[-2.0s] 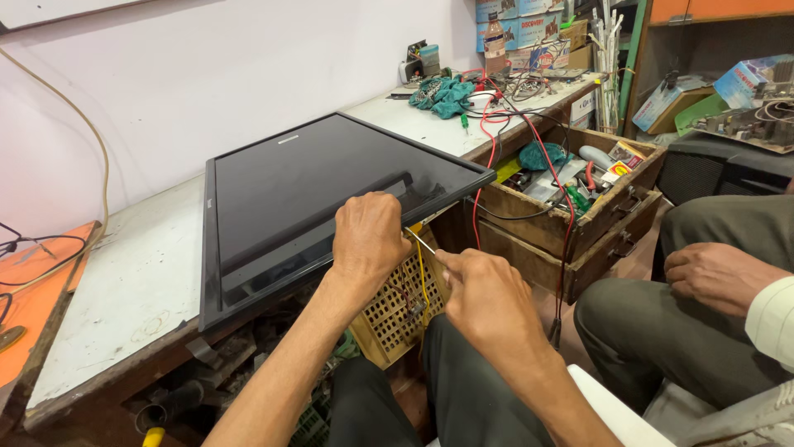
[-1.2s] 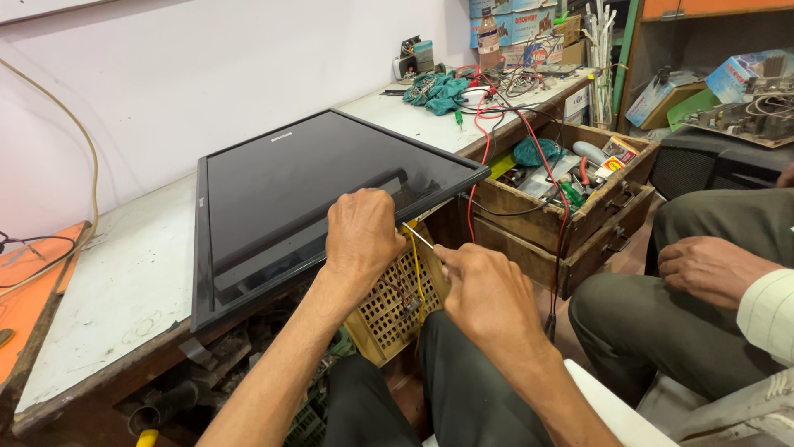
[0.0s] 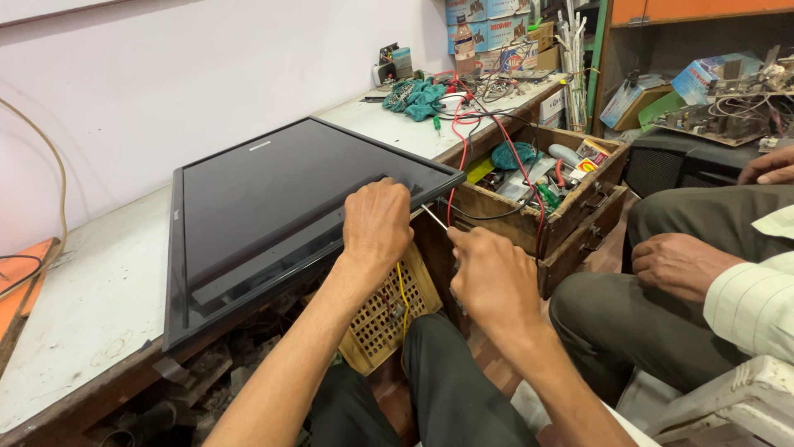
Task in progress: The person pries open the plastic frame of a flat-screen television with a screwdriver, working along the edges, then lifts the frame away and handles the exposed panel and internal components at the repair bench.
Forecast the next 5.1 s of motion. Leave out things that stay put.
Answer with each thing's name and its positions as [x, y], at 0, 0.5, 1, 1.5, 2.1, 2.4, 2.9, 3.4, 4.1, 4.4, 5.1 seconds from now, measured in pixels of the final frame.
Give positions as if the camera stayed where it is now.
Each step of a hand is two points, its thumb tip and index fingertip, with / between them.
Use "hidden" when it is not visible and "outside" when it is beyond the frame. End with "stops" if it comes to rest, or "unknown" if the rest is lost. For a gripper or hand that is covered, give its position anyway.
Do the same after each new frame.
black flat-screen television: [283, 201] [269, 208] [268, 209] [269, 209] [269, 209] [269, 208] [268, 209] [268, 210] [235, 223] [238, 223] [242, 213]
green-handled screwdriver: [445, 228] [440, 247] [445, 242] [450, 239] [449, 238] [454, 234] [456, 231] [476, 223] [368, 223] [367, 216] [328, 261]
left hand: [398, 222]/[392, 212] [374, 241]/[366, 228] [400, 226]/[394, 221] [404, 222]/[396, 218] [399, 224]/[393, 220] [401, 222]/[393, 218] [400, 222]/[395, 220] [407, 227]/[392, 224] [315, 307]/[311, 278] [312, 307]/[305, 283] [211, 357]/[206, 335]
right hand: [461, 252]/[451, 234] [463, 269]/[451, 251] [461, 263]/[452, 244] [469, 262]/[456, 243] [467, 278]/[457, 241] [475, 254]/[463, 238] [475, 268]/[467, 231] [493, 246]/[484, 229] [367, 227]/[371, 236] [363, 224]/[358, 235] [312, 272]/[329, 271]

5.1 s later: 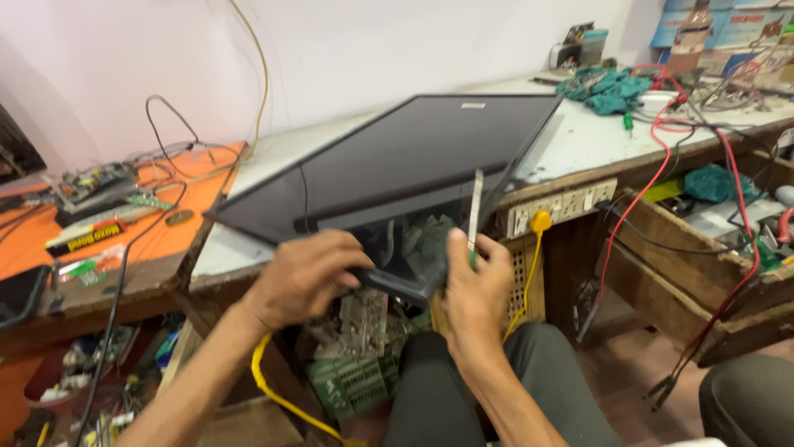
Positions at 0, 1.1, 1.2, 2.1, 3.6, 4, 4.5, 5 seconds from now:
green-handled screwdriver: [473, 233] [411, 305] [415, 304] [449, 272] [423, 257] [420, 253] [425, 253] [414, 250]
left hand: [357, 281]/[360, 261] [341, 279]/[355, 252] [345, 280]/[354, 254] [384, 259]/[378, 246] [324, 260]/[317, 244] [375, 234]/[368, 226] [362, 238]/[358, 225] [380, 228]/[375, 214]
right hand: [457, 239]/[467, 243] [429, 342]/[421, 305] [424, 324]/[419, 295] [457, 286]/[452, 269] [434, 272]/[430, 258] [438, 291]/[428, 254] [436, 268]/[430, 253] [427, 290]/[423, 248]

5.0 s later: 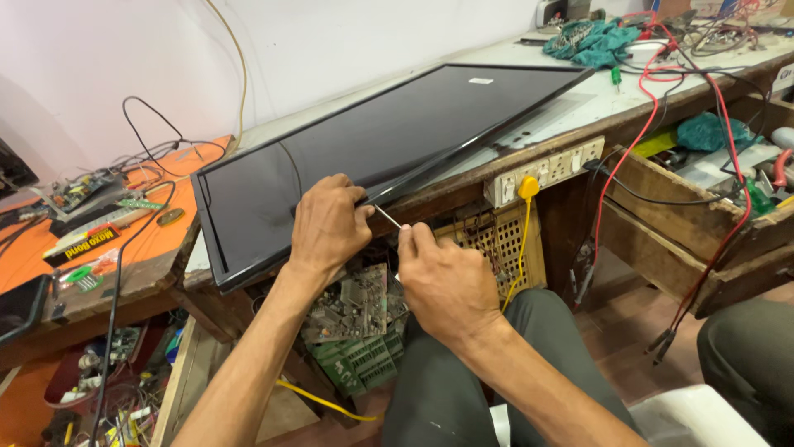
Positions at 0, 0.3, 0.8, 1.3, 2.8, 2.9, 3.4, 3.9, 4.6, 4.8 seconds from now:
black flat-screen television: [386, 137] [387, 137] [382, 148] [382, 154] [378, 154] stops
green-handled screwdriver: [401, 227] [430, 216] [440, 218] [430, 230] [437, 207] [437, 208] [429, 220] [427, 213] [439, 208] [440, 206]
left hand: [367, 208]/[361, 195] [372, 208]/[365, 195] [374, 215]/[370, 195] [389, 205]/[385, 190] [384, 201]/[380, 188] stops
right hand: [417, 265]/[410, 225] [441, 231]/[435, 215] [449, 232]/[444, 215] [430, 243]/[428, 223] [449, 253]/[451, 226] [454, 255]/[454, 222] [435, 238]/[433, 217] [441, 257]/[442, 235] [451, 252]/[455, 225] [448, 251]/[452, 223]

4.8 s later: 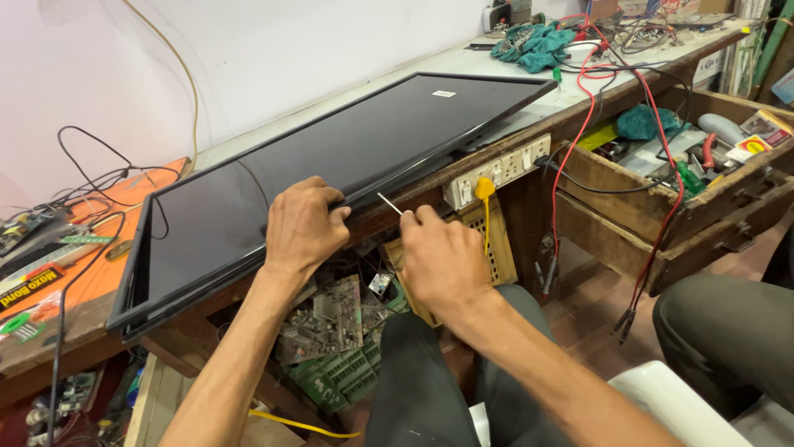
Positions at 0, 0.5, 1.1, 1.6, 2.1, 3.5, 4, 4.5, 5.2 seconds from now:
green-handled screwdriver: [401, 214] [403, 213] [404, 217] [400, 213] [431, 222] [419, 221] [443, 209] stops
left hand: [343, 210]/[339, 198] [370, 197]/[365, 185] [369, 196]/[365, 184] [368, 194]/[363, 181] [343, 216]/[338, 203] [386, 193]/[384, 182] [385, 194]/[383, 178] [407, 184]/[401, 180] [407, 183]/[403, 178]
right hand: [413, 257]/[414, 229] [417, 255]/[420, 229] [409, 233]/[407, 213] [414, 260]/[414, 232] [441, 243]/[436, 219] [424, 242]/[420, 214] [452, 234]/[447, 206] [449, 249]/[446, 203] [457, 250]/[450, 205]

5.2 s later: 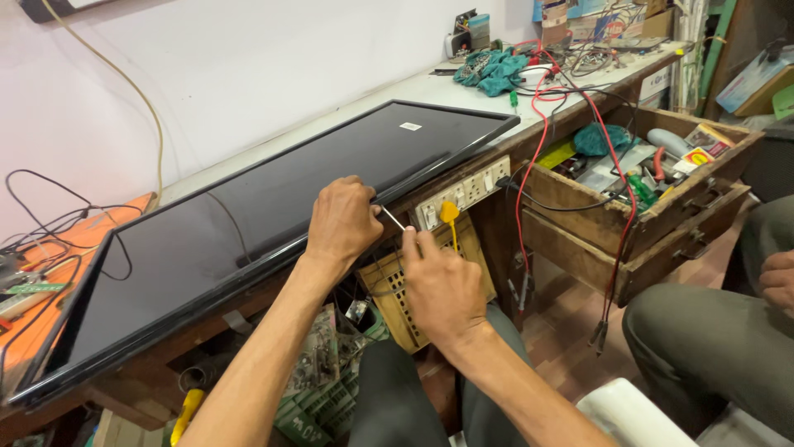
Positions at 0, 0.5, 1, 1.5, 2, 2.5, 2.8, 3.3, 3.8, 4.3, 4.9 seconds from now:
black flat-screen television: [285, 207] [286, 207] [290, 209] [290, 214] [287, 215] [288, 213] [288, 216] [290, 215] [281, 207] [302, 193] [305, 183]
green-handled screwdriver: [404, 230] [409, 225] [439, 212] [429, 230] [422, 223] [442, 214] [455, 212] [516, 180] [485, 147] [478, 168] [495, 178]
left hand: [372, 210]/[368, 205] [373, 211]/[366, 206] [382, 210]/[373, 198] [357, 226]/[351, 213] [398, 209]/[396, 190] [398, 207]/[393, 190] [394, 212]/[391, 197] [400, 213]/[376, 187] [318, 257]/[295, 246] [295, 252]/[281, 236] [414, 225]/[405, 204]
right hand: [424, 275]/[414, 231] [423, 266]/[418, 226] [448, 232]/[444, 212] [444, 251]/[437, 231] [434, 258]/[436, 240] [460, 259]/[456, 224] [472, 240]/[461, 221] [509, 201]/[517, 181] [500, 165]/[489, 150] [493, 185]/[490, 164] [488, 197]/[494, 173]

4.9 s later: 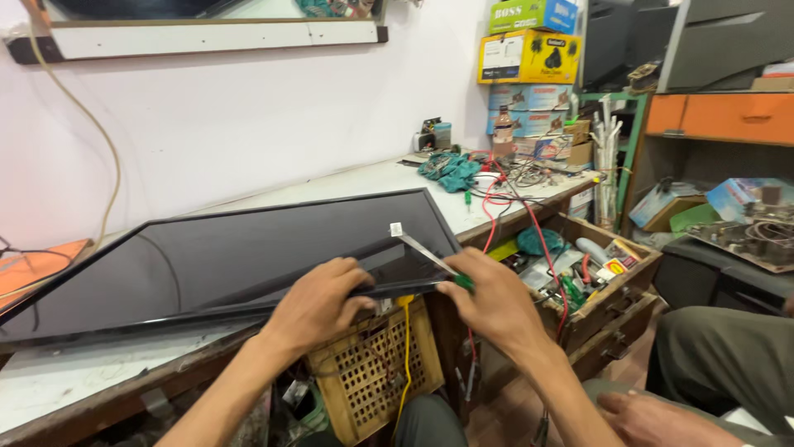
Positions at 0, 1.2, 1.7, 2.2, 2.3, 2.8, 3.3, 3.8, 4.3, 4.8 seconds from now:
black flat-screen television: [267, 255] [273, 252] [260, 260] [267, 262] [268, 264] [272, 261] [247, 269] [259, 276] [281, 267] [285, 254]
green-handled screwdriver: [448, 269] [492, 286] [391, 350] [409, 385] [401, 398] [414, 399] [422, 224] [432, 204] [449, 213] [459, 214]
left hand: [369, 306]/[363, 284] [368, 287]/[361, 277] [270, 330]/[268, 313] [338, 349]/[332, 324] [335, 349]/[331, 324] [318, 366]/[324, 338] [195, 363]/[209, 326] [180, 378]/[213, 337] [157, 372]/[196, 337] [148, 323]/[162, 313]
right hand: [441, 286]/[448, 265] [475, 291]/[474, 279] [374, 364]/[380, 330] [395, 391]/[392, 362] [389, 410]/[390, 381] [413, 420]/[413, 387] [419, 235]/[426, 236] [411, 211]/[425, 206] [436, 221]/[449, 225] [447, 227]/[472, 230]

